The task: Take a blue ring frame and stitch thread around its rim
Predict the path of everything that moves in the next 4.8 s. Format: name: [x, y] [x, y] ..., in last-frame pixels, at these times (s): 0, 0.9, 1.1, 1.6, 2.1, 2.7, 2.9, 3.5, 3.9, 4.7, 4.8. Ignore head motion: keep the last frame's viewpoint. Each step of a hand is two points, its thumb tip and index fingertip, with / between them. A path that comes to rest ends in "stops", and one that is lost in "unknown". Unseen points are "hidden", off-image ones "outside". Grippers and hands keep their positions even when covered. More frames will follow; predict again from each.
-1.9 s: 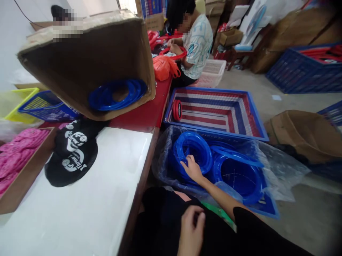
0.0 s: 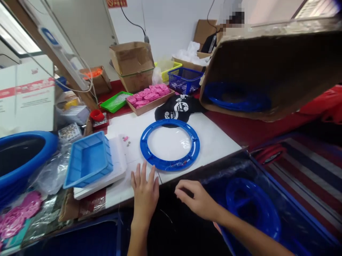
left hand: [153, 178]/[154, 169] [163, 172]/[169, 163] [175, 167]/[179, 161] [178, 167]/[182, 165] [184, 167]/[186, 162] [189, 165]/[191, 166] [188, 164]/[191, 166] [185, 163]/[186, 163] stops
right hand: [174, 189]/[176, 197] [168, 177]/[167, 184] [188, 176]/[186, 181] [177, 180]/[176, 178] [192, 174]/[189, 176] [198, 159]/[199, 162] [197, 164]/[191, 160] [189, 158]/[184, 162] [189, 161]/[185, 163] stops

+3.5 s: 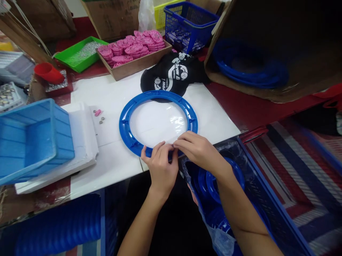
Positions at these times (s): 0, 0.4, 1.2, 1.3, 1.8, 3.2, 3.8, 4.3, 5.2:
left hand: [173, 149]/[175, 149] [174, 148]/[173, 147] [174, 148]/[176, 149] [174, 149]/[175, 150] [174, 150]/[177, 150] [177, 150]/[182, 152] [177, 144]/[180, 147] [178, 146]/[180, 145] [173, 153]/[176, 150]
right hand: [179, 145]/[172, 148] [178, 148]/[173, 149] [180, 149]/[174, 150] [180, 149]/[174, 151] [181, 149]/[177, 153] [188, 146]/[186, 149] [185, 140]/[187, 142] [185, 140]/[189, 144] [183, 148]/[184, 150]

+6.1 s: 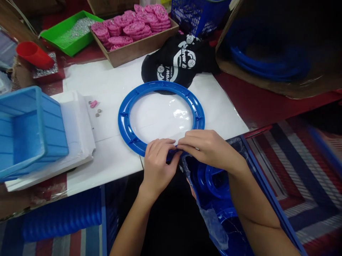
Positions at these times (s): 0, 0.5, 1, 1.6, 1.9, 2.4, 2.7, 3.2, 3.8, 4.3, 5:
blue plastic ring frame: [161, 119] [154, 123] [154, 123] [154, 123] [154, 123] [154, 123] [154, 123] [157, 123] [158, 124] [164, 126] [162, 126]
left hand: [179, 149]/[178, 149] [175, 150]/[176, 150] [170, 151]/[175, 149] [170, 149]/[174, 150] [171, 150]/[173, 150] [169, 149]/[173, 150] [170, 149]/[172, 150] [169, 151]/[172, 152] [166, 152]/[172, 150] [169, 156]/[173, 152] [166, 153]/[170, 158]
right hand: [180, 145]/[180, 150] [181, 148]/[179, 150] [179, 145]/[178, 150] [181, 150]/[182, 154] [177, 146]/[181, 151] [178, 147]/[184, 157] [177, 147]/[188, 156] [181, 148]/[189, 151] [186, 144]/[182, 144] [180, 152]/[181, 157] [186, 147]/[187, 149]

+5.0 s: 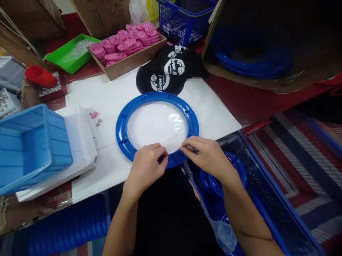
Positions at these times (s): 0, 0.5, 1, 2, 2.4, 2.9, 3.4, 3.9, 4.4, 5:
left hand: [163, 156]/[167, 159] [164, 156]/[167, 160] [165, 156]/[167, 161] [175, 154]/[178, 155] [175, 153]/[178, 156] [174, 153]/[178, 155] [175, 153]/[178, 156] [175, 153]/[178, 156] [175, 153]/[177, 156] [171, 159]/[172, 163]
right hand: [182, 148]/[183, 150] [183, 150]/[185, 155] [182, 149]/[189, 156] [184, 150]/[182, 154] [182, 149]/[184, 152] [183, 151]/[184, 156] [181, 152]/[183, 156] [183, 150]/[182, 155] [183, 151]/[186, 157] [186, 151]/[190, 155]

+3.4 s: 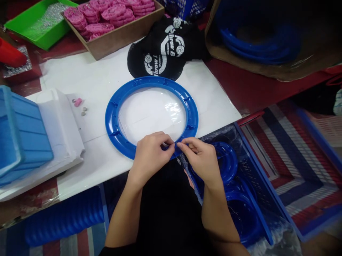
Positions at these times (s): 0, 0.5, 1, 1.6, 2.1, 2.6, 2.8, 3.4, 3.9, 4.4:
blue plastic ring frame: [151, 119] [152, 118] [151, 118] [156, 122] [157, 121] [159, 124] [158, 125] [154, 125] stops
left hand: [171, 145]/[174, 148] [171, 145]/[174, 148] [171, 145]/[174, 148] [167, 152]/[168, 155] [163, 152]/[164, 155] [172, 159]/[176, 149] [165, 157]/[174, 152] [164, 154]/[172, 155] [173, 150]/[179, 150] [174, 150]/[179, 152]
right hand: [178, 144]/[179, 147] [180, 142]/[179, 147] [180, 142]/[183, 149] [183, 143]/[187, 146] [182, 145]/[177, 140] [181, 149]/[177, 149] [179, 151]/[175, 150] [184, 145]/[182, 142] [190, 147]/[182, 147] [191, 140]/[190, 144]

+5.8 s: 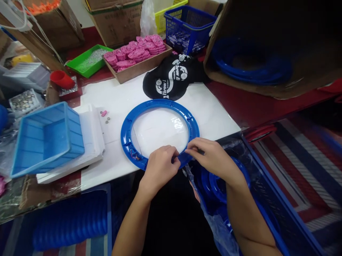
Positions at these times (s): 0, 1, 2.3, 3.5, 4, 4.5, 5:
right hand: [187, 149]/[190, 153] [182, 156]/[178, 159] [189, 150]/[187, 155] [187, 151]/[183, 148] [188, 153]/[188, 153] [185, 155]/[193, 155] [188, 153]/[193, 156]

